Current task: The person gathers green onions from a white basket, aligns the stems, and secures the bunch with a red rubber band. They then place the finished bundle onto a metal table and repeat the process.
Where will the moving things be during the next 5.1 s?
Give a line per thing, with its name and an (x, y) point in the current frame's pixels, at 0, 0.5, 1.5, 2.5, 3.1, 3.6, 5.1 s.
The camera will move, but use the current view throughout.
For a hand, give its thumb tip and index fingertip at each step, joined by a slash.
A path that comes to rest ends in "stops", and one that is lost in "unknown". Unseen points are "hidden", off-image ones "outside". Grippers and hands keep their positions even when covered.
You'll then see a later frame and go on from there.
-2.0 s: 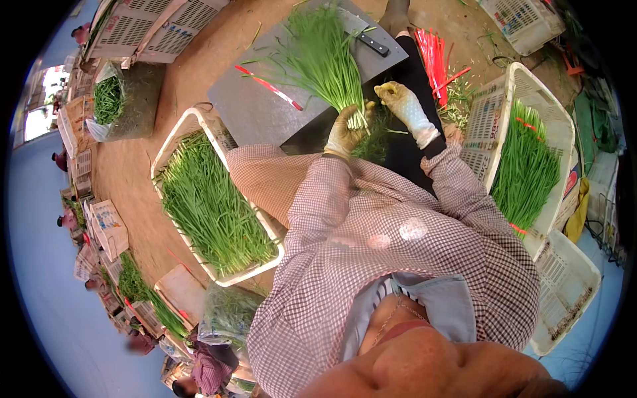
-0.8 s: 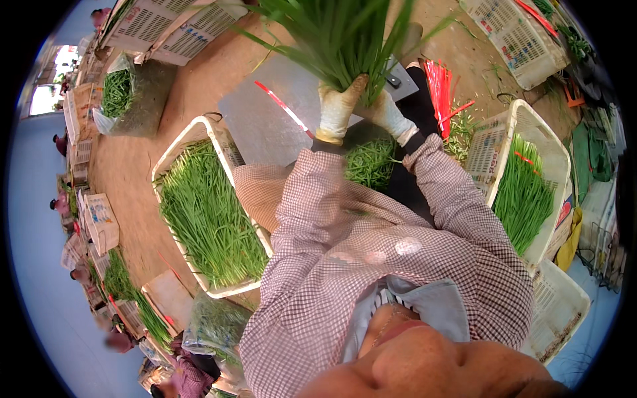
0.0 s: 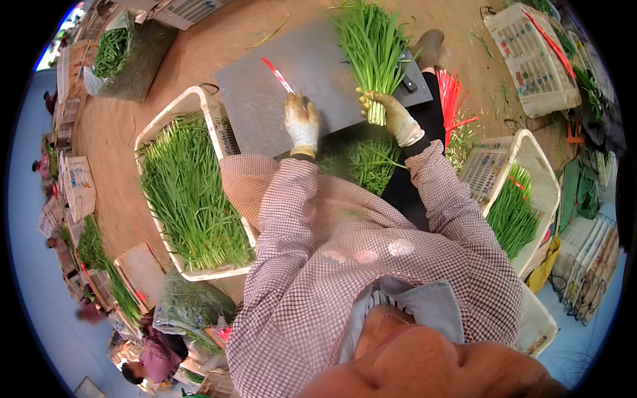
bunch of green onions: (374, 60) (317, 22) (240, 119) (211, 153) stops
red and white tie strip: (282, 80) (304, 79) (324, 115) stops
bunch of green onions: hidden hidden hidden (195, 218) (196, 212) (177, 216) (143, 208)
left hand: (311, 105)/(300, 95) (346, 113)/(326, 96) (233, 208)/(233, 200) (239, 257)/(231, 273) (241, 256)/(231, 273) (200, 235)/(187, 237) (208, 250)/(211, 246)
right hand: (370, 93)/(357, 91) (316, 55)/(314, 42) (261, 116)/(246, 100) (225, 243)/(206, 241) (226, 240)/(210, 243) (200, 229)/(179, 219) (119, 188)/(105, 180)

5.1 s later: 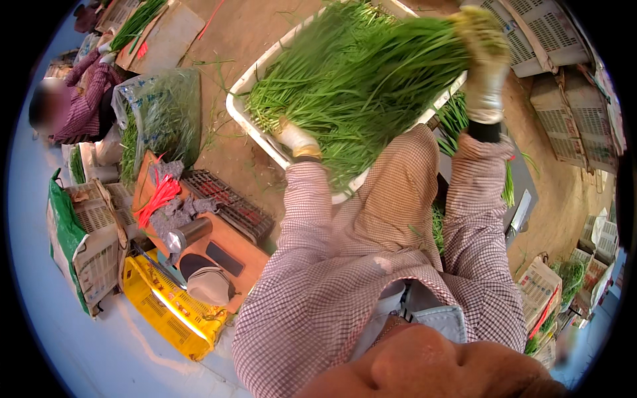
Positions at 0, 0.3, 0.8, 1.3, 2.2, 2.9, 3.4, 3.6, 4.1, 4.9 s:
bunch of green onions: (418, 55) (472, 50) (435, 165) (490, 184) (559, 193) (548, 201) (550, 223) (550, 254) (479, 196) (428, 192)
left hand: (279, 116)/(281, 116) (291, 128)/(289, 125) (415, 145)/(452, 146) (486, 201)/(489, 197) (547, 186)/(549, 186) (515, 149)/(513, 135) (500, 189)/(501, 173) (519, 243)/(534, 199) (492, 194)/(497, 185) (400, 136)/(420, 116)
right hand: (461, 33)/(469, 12) (545, 38)/(554, 22) (407, 243)/(410, 227) (493, 256)/(492, 221) (564, 208)/(574, 198) (573, 194)/(579, 191) (575, 225)/(579, 220) (575, 247)/(580, 240) (522, 227)/(541, 216) (443, 230)/(467, 211)

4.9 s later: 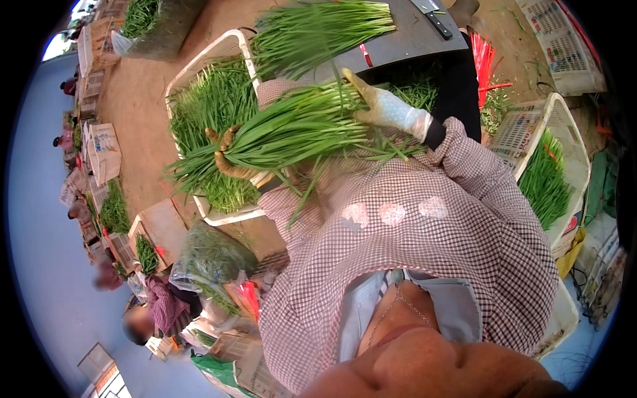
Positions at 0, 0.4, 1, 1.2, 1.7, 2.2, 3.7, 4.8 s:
bunch of green onions: (284, 129) (283, 138) (282, 139) (287, 138) (277, 141) (269, 142) (263, 144) (283, 140)
right hand: (352, 114)/(344, 77) (422, 97)/(415, 87) (359, 75)/(350, 71) (358, 78)/(345, 75) (346, 66)/(330, 74) (324, 118)/(310, 107) (322, 106)/(304, 102) (357, 94)/(340, 99)

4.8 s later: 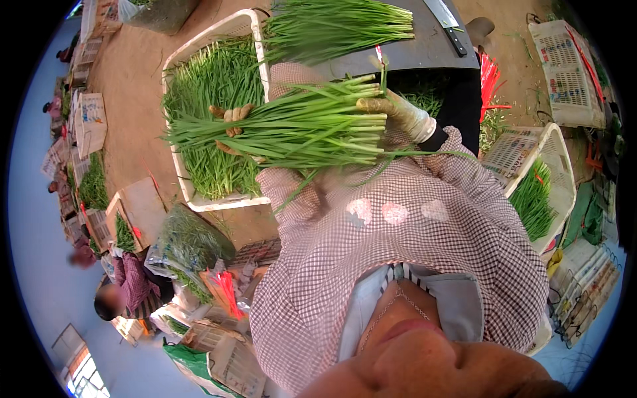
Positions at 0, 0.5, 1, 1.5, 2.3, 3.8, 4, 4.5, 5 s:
bunch of green onions: (291, 126) (286, 133) (286, 134) (283, 123) (280, 116) (242, 133) (286, 108) (282, 117) (274, 108)
left hand: (219, 135)/(214, 103) (211, 152)/(208, 109) (214, 148)/(206, 119) (217, 141)/(212, 115) (209, 129)/(207, 102) (220, 110)/(226, 92) (212, 127)/(215, 110) (218, 145)/(213, 130) (207, 143)/(210, 124)
right hand: (373, 95)/(354, 96) (358, 105)/(364, 91) (384, 98)/(374, 84) (397, 97)/(383, 93) (344, 117)/(333, 112) (304, 141)/(301, 143) (360, 117)/(350, 109) (370, 142)/(360, 135) (340, 132)/(334, 110)

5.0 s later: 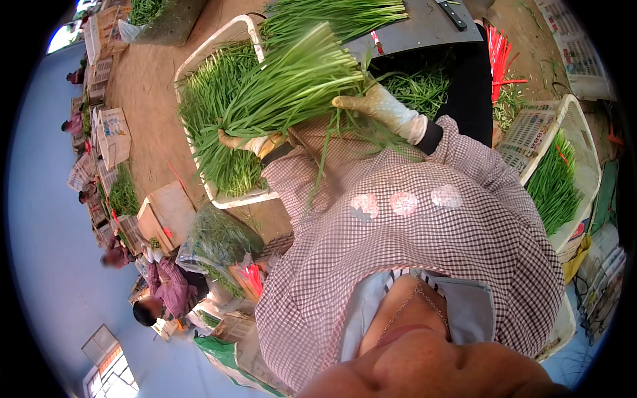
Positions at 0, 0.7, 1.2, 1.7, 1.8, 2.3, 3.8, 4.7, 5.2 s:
left hand: (220, 130)/(222, 112) (232, 131)/(235, 118) (230, 130)/(235, 116) (228, 125)/(234, 109) (227, 126)/(237, 111) (230, 124)/(236, 108) (232, 124)/(239, 109) (227, 119)/(233, 102) (225, 120)/(225, 104)
right hand: (336, 102)/(331, 84) (396, 87)/(382, 92) (385, 83)/(371, 90) (338, 87)/(333, 77) (339, 85)/(333, 76) (350, 89)/(343, 74) (424, 64)/(404, 63) (345, 95)/(337, 82) (364, 77)/(346, 80)

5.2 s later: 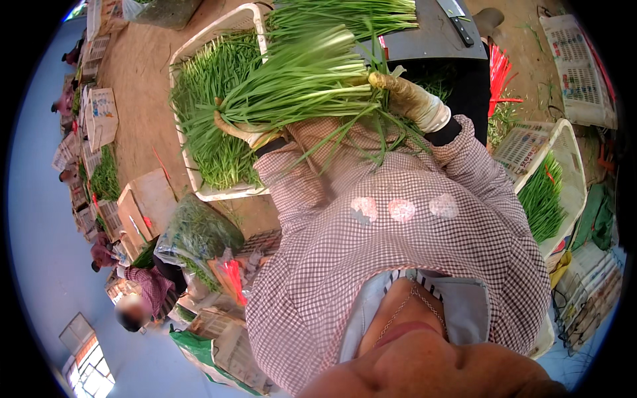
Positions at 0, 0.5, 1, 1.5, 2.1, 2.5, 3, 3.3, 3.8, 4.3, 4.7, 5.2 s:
left hand: (218, 115)/(219, 98) (219, 116)/(221, 98) (221, 113)/(227, 98) (223, 111)/(234, 97) (229, 104)/(231, 92) (219, 110)/(225, 91) (225, 108)/(227, 90) (219, 112)/(223, 92) (219, 114)/(219, 96) (222, 115)/(225, 96) (217, 112)/(220, 92) (217, 112)/(218, 94)
right hand: (371, 83)/(350, 84) (377, 89)/(365, 79) (356, 87)/(345, 73) (360, 96)/(345, 81) (378, 73)/(365, 70) (350, 82)/(346, 69) (342, 93)/(334, 83) (341, 94)/(329, 82) (338, 94)/(325, 84) (412, 68)/(400, 79) (345, 85)/(337, 80) (363, 76)/(349, 71)

